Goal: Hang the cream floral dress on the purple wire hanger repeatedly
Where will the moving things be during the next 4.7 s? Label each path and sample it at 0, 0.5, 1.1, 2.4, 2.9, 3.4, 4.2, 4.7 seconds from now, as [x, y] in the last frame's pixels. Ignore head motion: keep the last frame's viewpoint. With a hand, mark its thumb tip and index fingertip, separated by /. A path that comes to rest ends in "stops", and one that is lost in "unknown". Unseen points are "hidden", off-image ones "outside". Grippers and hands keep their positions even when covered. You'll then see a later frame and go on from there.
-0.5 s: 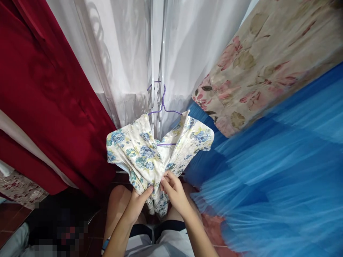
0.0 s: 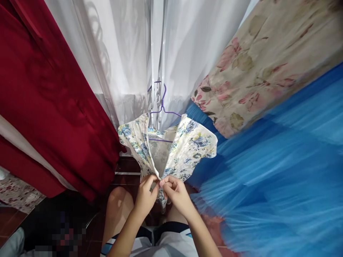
cream floral dress: [166, 156] [157, 155] [162, 159] [182, 183] [159, 184] [148, 160] [172, 161] [163, 167]
left hand: [158, 185]/[160, 185] [162, 191]/[165, 189] [163, 124]/[164, 126] [172, 166]/[178, 175] [127, 162]/[129, 162] [129, 124]/[132, 128] [129, 119]/[132, 119] [123, 124]/[126, 124]
right hand: [161, 184]/[162, 189] [168, 126]/[169, 133] [168, 132]/[170, 137] [171, 177]/[171, 179] [181, 157]/[179, 156] [173, 142]/[167, 143] [200, 140]/[194, 142] [205, 133]/[190, 130]

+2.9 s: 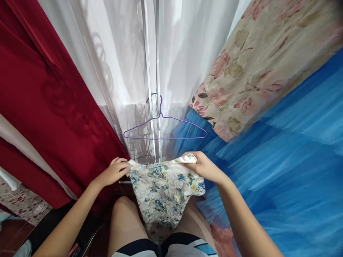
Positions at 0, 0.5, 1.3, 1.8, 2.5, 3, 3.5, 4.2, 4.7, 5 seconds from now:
cream floral dress: [161, 191] [150, 167] [172, 167] [164, 173] hidden hidden [146, 175] [148, 163] [151, 169] [149, 168]
purple wire hanger: [162, 124] [162, 124] [162, 124] [162, 124] hidden hidden [149, 122] stops
left hand: [130, 170]/[132, 170] [130, 133]/[133, 136] [130, 128]/[133, 128] [125, 134]/[128, 133] unknown
right hand: [181, 163]/[179, 162] [173, 149]/[167, 149] [197, 145]/[192, 147] [202, 138]/[189, 136] outside/[163, 224] [187, 234]/[165, 212] [161, 186]/[161, 191] [157, 162]/[155, 171] [149, 133]/[149, 143] [151, 140]/[151, 148]

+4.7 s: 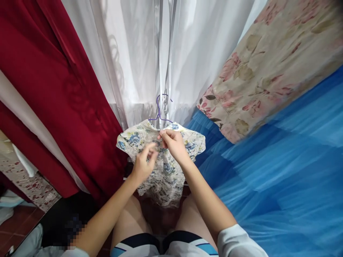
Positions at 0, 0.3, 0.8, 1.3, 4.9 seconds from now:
cream floral dress: [160, 163] [158, 162] [163, 163] [166, 187] [165, 163]
purple wire hanger: [160, 118] [160, 118] [160, 118] [160, 118] [189, 109]
left hand: [157, 155]/[159, 147] [153, 125]/[154, 126] [129, 142]/[130, 147] [174, 162]/[177, 163] [130, 142]/[138, 134]
right hand: [160, 129]/[158, 139] [160, 136]/[159, 144] [160, 154]/[160, 162] [168, 171]/[167, 177] [202, 147]/[206, 124]

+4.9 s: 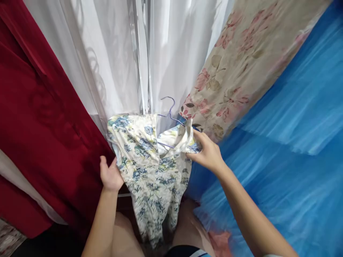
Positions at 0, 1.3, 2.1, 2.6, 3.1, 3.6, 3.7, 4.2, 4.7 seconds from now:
cream floral dress: [153, 175] [151, 169] [156, 175] [156, 167] [164, 167] [176, 178] [183, 185] [165, 207] [142, 183]
purple wire hanger: [169, 119] [156, 131] stops
left hand: [113, 157]/[123, 147] [147, 191]/[144, 184] [151, 166]/[150, 159] [137, 129]/[140, 134] [120, 158]/[122, 166] [174, 174]/[179, 167] [175, 179]/[182, 177] [132, 185]/[130, 193] [108, 149]/[112, 146]
right hand: [187, 153]/[188, 131] [149, 184]/[154, 190] [153, 139]/[154, 145] [154, 149]/[158, 155] [160, 170]/[166, 177] [168, 187]/[170, 191] [173, 190]/[178, 195] [183, 188]/[189, 191] [160, 161]/[159, 145]

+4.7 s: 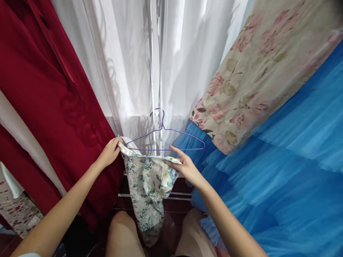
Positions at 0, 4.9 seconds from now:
cream floral dress: [149, 184] [153, 171]
left hand: [120, 149]/[123, 146] [146, 185]/[152, 181]
right hand: [167, 165]/[167, 149] [155, 192]/[159, 198]

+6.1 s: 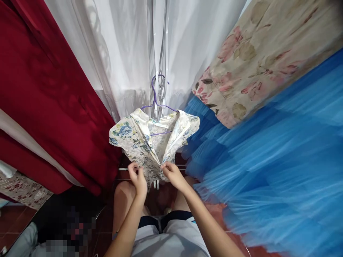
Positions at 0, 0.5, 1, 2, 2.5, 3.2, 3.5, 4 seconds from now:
cream floral dress: [154, 146] [156, 145] [156, 148] [164, 156] [176, 184] [162, 152] [155, 144] [160, 145]
left hand: [142, 165]/[137, 164] [160, 170]/[158, 174] [153, 143]/[148, 131] [136, 146]/[138, 148] [178, 181]/[176, 168] [117, 143]/[122, 145] [110, 119]/[118, 117] [114, 116]/[121, 113]
right hand: [161, 166]/[164, 172] [164, 139]/[165, 146] [160, 126]/[162, 132] [165, 161]/[168, 162] [182, 162]/[179, 167] [180, 119]/[179, 123] [180, 118]/[181, 123] [178, 119]/[175, 121]

